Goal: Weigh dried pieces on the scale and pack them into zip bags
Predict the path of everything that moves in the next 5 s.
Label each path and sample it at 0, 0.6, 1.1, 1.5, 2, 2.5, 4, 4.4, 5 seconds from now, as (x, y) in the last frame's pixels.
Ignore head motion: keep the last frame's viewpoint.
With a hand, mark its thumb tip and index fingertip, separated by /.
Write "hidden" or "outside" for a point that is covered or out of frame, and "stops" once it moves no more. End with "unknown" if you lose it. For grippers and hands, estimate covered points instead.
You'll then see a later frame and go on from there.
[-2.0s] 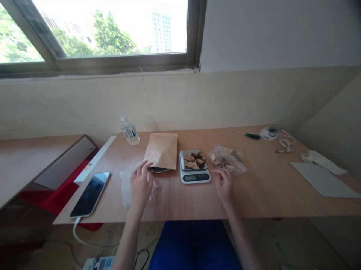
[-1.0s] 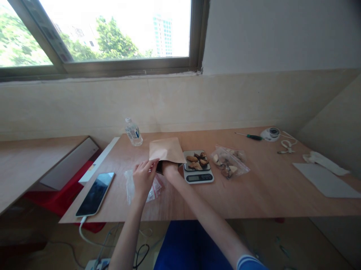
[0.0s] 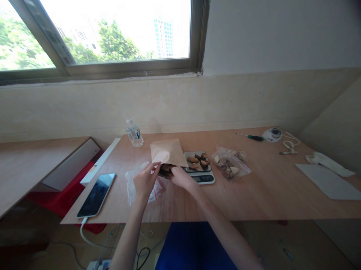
zip bag of pale dried slices: (237, 157) (237, 157) (237, 157) (237, 157) (237, 157) (237, 157) (251, 149) stops
zip bag of pale and brown dried pieces: (228, 164) (228, 164) (228, 164) (228, 164) (228, 164) (228, 164) (240, 153) stops
dark curved dried peel: hidden hidden (175, 174) (190, 148) (190, 153) stops
dark curled dried peel: hidden hidden hidden hidden (200, 156) (200, 156) (217, 154) (216, 154) (197, 156)
left hand: (160, 166)/(159, 163) (160, 166)/(160, 163) (155, 164)/(155, 161) (145, 165)/(146, 163) (148, 173)/(149, 169) (162, 195)/(164, 191) (152, 196)/(154, 193) (152, 198)/(153, 194) (155, 200)/(157, 195)
right hand: (169, 174)/(163, 171) (170, 171)/(167, 170) (182, 174)/(179, 173) (195, 151)/(192, 150) (206, 157)/(201, 156) (203, 156)/(201, 155) (228, 157)/(227, 150) (216, 156)/(214, 154) (191, 157)/(193, 157)

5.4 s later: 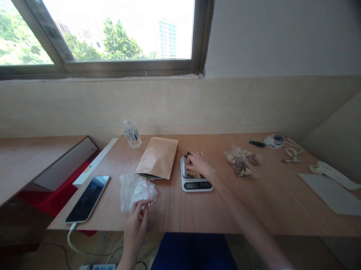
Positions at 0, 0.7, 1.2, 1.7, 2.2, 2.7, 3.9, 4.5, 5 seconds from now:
clear zip bag with red seal: hidden hidden hidden hidden hidden hidden (197, 203) (194, 195) (193, 192)
stack of empty clear zip bags: (138, 191) (138, 191) (138, 191) (138, 191) (136, 192) (131, 193) (132, 198) stops
oval tan dried piece: (190, 165) (226, 166) (227, 168) (228, 171) (229, 174) stops
left hand: (149, 207)/(152, 201) (145, 191)/(147, 184) (145, 172)/(150, 164) (146, 174)/(150, 168) (153, 189)/(148, 191) (139, 188)/(135, 200) (162, 199)/(163, 201) (192, 210)/(195, 210) (176, 196)/(175, 200)
right hand: (188, 165)/(189, 164) (225, 169)/(224, 168) (194, 154)/(189, 152) (192, 158)/(188, 159) (221, 179)/(214, 178) (188, 206)/(180, 207) (215, 217)/(215, 221) (195, 212)/(197, 220) (222, 183)/(219, 190)

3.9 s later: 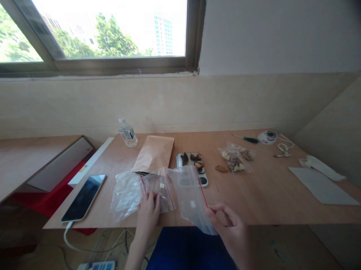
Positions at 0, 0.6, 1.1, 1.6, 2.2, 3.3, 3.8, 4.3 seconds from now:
clear zip bag with red seal: (191, 197) (187, 190) (187, 187) (173, 181) (178, 182) (181, 178) stops
dark curled dried peel: (195, 157) (195, 157) (195, 157) (195, 157) (195, 157) hidden (197, 157) (185, 156)
dark-rimmed dried peel: (199, 167) (199, 167) (199, 167) (199, 168) (190, 170) hidden hidden hidden
flat tan dried peel: (190, 171) (190, 171) (190, 171) (190, 171) hidden (186, 162) hidden hidden
left hand: (158, 196)/(159, 198) (186, 204)/(189, 204) (171, 192)/(169, 196) (173, 174)/(173, 168) (178, 175)/(180, 169) (178, 168)/(181, 164) (174, 168)/(178, 164) (174, 169)/(176, 165)
right hand: (207, 210)/(208, 214) (189, 206)/(191, 213) (215, 178)/(212, 184) (203, 168)/(198, 166) (191, 166)/(186, 163) (190, 165)/(183, 155) (183, 164)/(180, 158) (189, 151)/(187, 145)

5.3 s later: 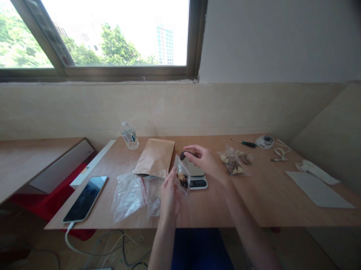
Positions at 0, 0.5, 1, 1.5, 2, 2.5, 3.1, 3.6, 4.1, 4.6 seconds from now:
clear zip bag with red seal: (181, 178) (181, 178) (184, 194) (197, 191) (195, 191) (195, 191) (196, 193) stops
left hand: (175, 171)/(177, 166) (176, 172)/(176, 166) (175, 172)/(184, 172) (186, 185)/(187, 185) (178, 181)/(179, 180) (177, 181)/(178, 181) (177, 182)/(179, 182) (178, 181)/(179, 182) (182, 183)/(182, 183) (182, 183)/(182, 184)
right hand: (185, 154)/(183, 150) (189, 157)/(183, 154) (194, 168)/(192, 172) (216, 177)/(210, 181) (212, 182)/(210, 181) (213, 184)/(211, 181) (213, 183)/(210, 179) (212, 182)/(211, 181) stops

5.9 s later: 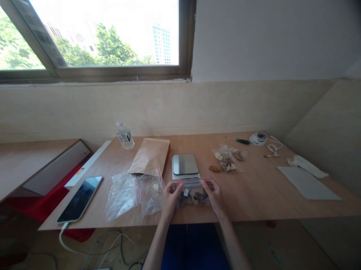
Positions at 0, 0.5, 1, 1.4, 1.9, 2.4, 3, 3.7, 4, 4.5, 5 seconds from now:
clear zip bag with red seal: (192, 193) (191, 194) (189, 192) (189, 191) (194, 196) (202, 196) (204, 194) (239, 178) (240, 180) stops
zip bag of pale dried slices: (237, 154) (237, 154) (237, 154) (237, 154) (237, 154) (237, 154) (237, 154) (237, 154) (238, 152) (240, 173) (240, 173)
left hand: (182, 184)/(183, 184) (185, 185)/(185, 185) (187, 186)/(187, 186) (187, 185)/(188, 185) (185, 180)/(190, 185) (192, 182)/(196, 191) (178, 179)/(187, 193) (175, 186)/(185, 196) stops
right hand: (202, 181)/(201, 181) (197, 185)/(198, 186) (192, 185)/(192, 185) (189, 186)/(190, 187) (199, 180)/(195, 182) (206, 181)/(202, 184) (220, 174)/(214, 180) (235, 155)/(234, 153) (249, 154)/(248, 155) (256, 182)/(251, 175) (243, 183)/(244, 170)

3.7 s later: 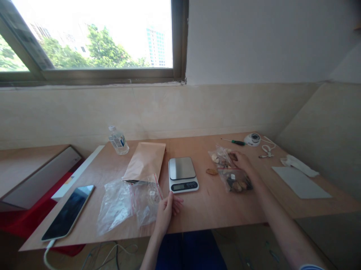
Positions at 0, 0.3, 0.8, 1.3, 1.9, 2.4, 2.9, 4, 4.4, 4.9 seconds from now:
zip bag of pale dried slices: (232, 156) (234, 155) (237, 178) (237, 179) (255, 182) stops
zip bag of pale and brown dried pieces: (221, 159) (221, 159) (221, 159) (221, 159) (221, 159) (223, 154) (233, 176) (233, 171) stops
oval tan dried piece: (212, 172) (212, 172) (212, 172) (212, 172) (212, 172) (212, 172) (212, 172) (189, 167) (184, 168) (184, 168)
left hand: (172, 192)/(182, 202) (173, 192)/(183, 203) (173, 192)/(183, 203) (174, 193)/(183, 203) (174, 193)/(183, 204) (175, 193)/(184, 204) (175, 193)/(184, 204) (133, 187)/(134, 179) (129, 185)/(140, 173) (133, 166)/(137, 164)
right hand: (232, 157)/(230, 155) (245, 156)/(244, 157) (253, 185)/(248, 178) (240, 185)/(241, 172) (229, 164)/(231, 155) (224, 156)/(226, 154) (230, 181)/(238, 174) (190, 168)/(188, 163) (143, 223)/(140, 205) (145, 213)/(144, 199)

